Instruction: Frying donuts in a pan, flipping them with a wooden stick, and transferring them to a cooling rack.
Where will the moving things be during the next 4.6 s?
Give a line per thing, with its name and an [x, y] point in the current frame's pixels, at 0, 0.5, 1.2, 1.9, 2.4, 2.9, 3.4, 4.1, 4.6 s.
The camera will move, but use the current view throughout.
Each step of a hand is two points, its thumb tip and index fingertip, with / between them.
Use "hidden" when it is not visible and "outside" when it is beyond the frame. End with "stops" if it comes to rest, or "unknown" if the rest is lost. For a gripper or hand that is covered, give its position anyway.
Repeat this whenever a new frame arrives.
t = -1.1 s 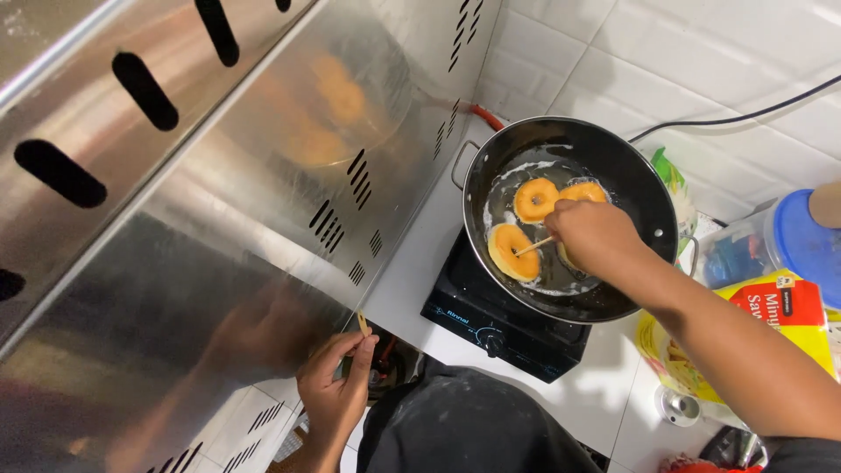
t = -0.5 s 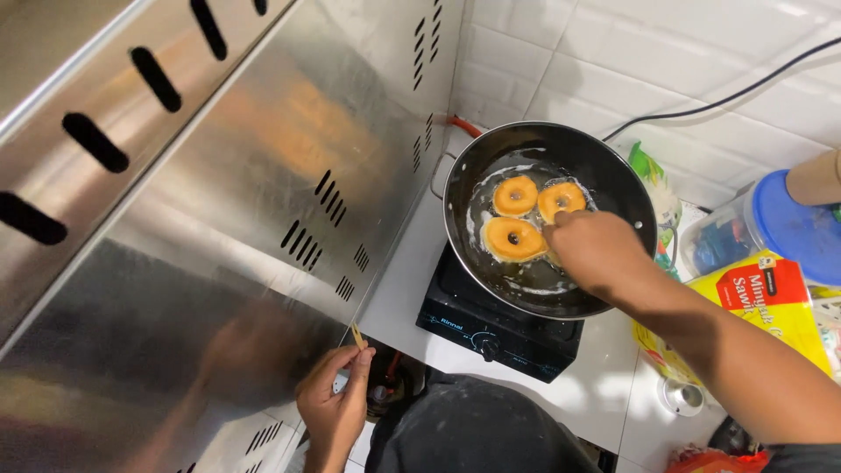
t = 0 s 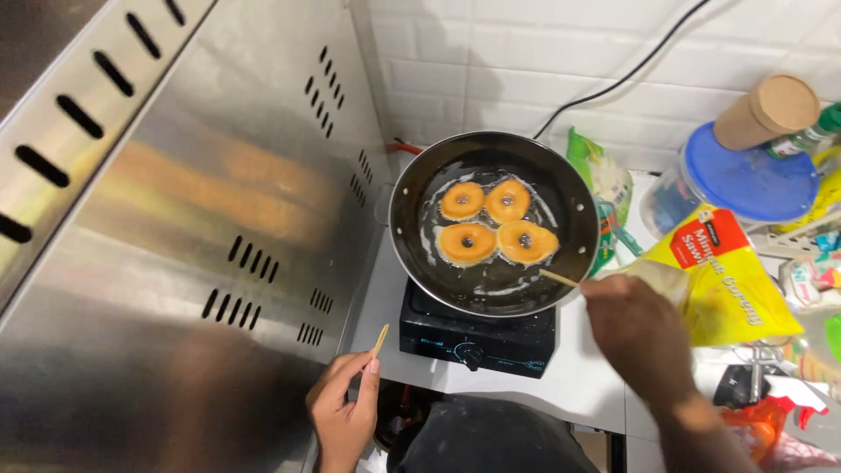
wooden stick: [565, 280] [566, 310] [518, 200] [489, 204] [505, 197] [524, 189] [543, 210] [543, 237] [545, 218]
wooden stick: [378, 343] [399, 307] [365, 333] [349, 348] [363, 355] [374, 346] [390, 337] stops
large irregular golden donut: [527, 242] [527, 242] [527, 242] [527, 242] [527, 242] [527, 242] [527, 242] [515, 261] [511, 264]
left hand: [375, 364]/[378, 356] [387, 327]/[391, 315] [353, 355]/[355, 346] [339, 371]/[341, 361] [353, 374]/[354, 365] [364, 368]/[368, 361] [378, 358]/[382, 347] stops
right hand: [597, 295]/[586, 303] [592, 331]/[589, 330] [540, 207]/[534, 203] [514, 198]/[514, 213] [529, 190]/[522, 206] [556, 188]/[539, 181] [570, 219]/[568, 224] [567, 230]/[558, 236] [578, 225]/[568, 221]

